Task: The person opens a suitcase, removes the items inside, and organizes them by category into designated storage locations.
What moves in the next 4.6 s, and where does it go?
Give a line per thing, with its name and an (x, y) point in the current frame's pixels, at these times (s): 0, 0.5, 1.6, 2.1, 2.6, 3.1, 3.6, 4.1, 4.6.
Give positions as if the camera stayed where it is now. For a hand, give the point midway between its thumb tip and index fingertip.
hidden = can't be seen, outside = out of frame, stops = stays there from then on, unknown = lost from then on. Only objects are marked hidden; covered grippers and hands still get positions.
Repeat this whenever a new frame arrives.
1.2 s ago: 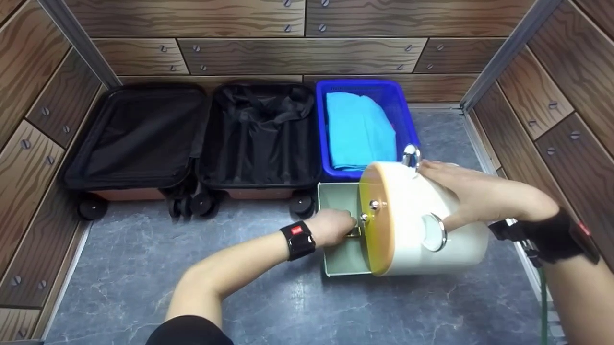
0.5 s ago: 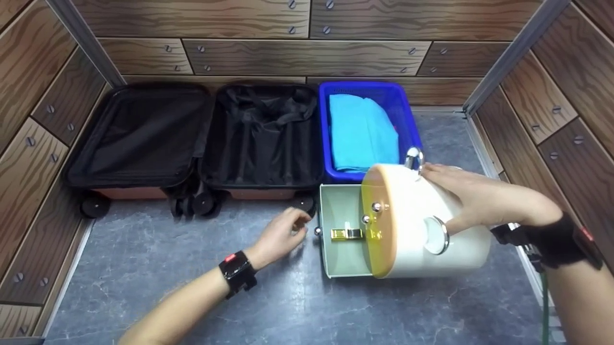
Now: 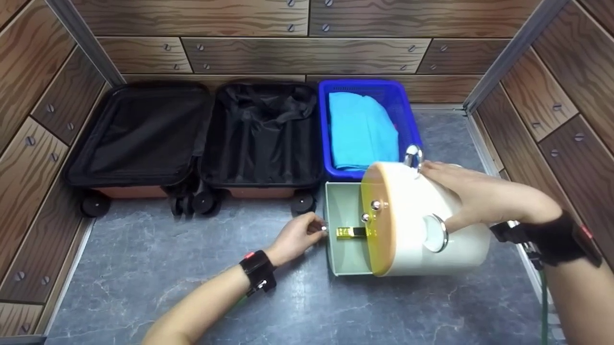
white oval cosmetics organizer with colored drawers: (422, 219) (422, 220) (422, 220) (423, 220) (424, 220) (439, 222) (455, 224) (466, 216) (479, 205)
left hand: (335, 232) (360, 231) (340, 192) (266, 170) (256, 171) stops
right hand: (429, 200) (429, 200) (429, 199) (428, 179) (416, 161) (433, 162) (456, 168) (478, 162) (484, 152)

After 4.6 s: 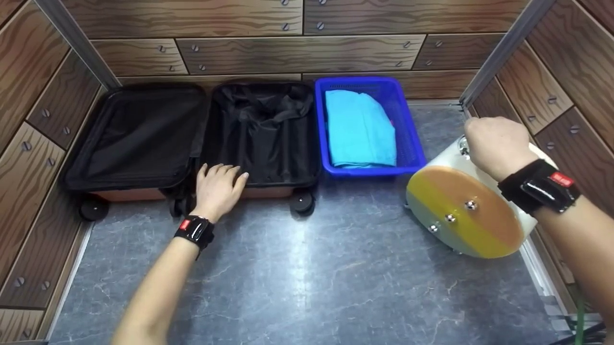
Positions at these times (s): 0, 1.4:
white oval cosmetics organizer with colored drawers: (477, 199) (470, 138)
right hand: (480, 146) (477, 120)

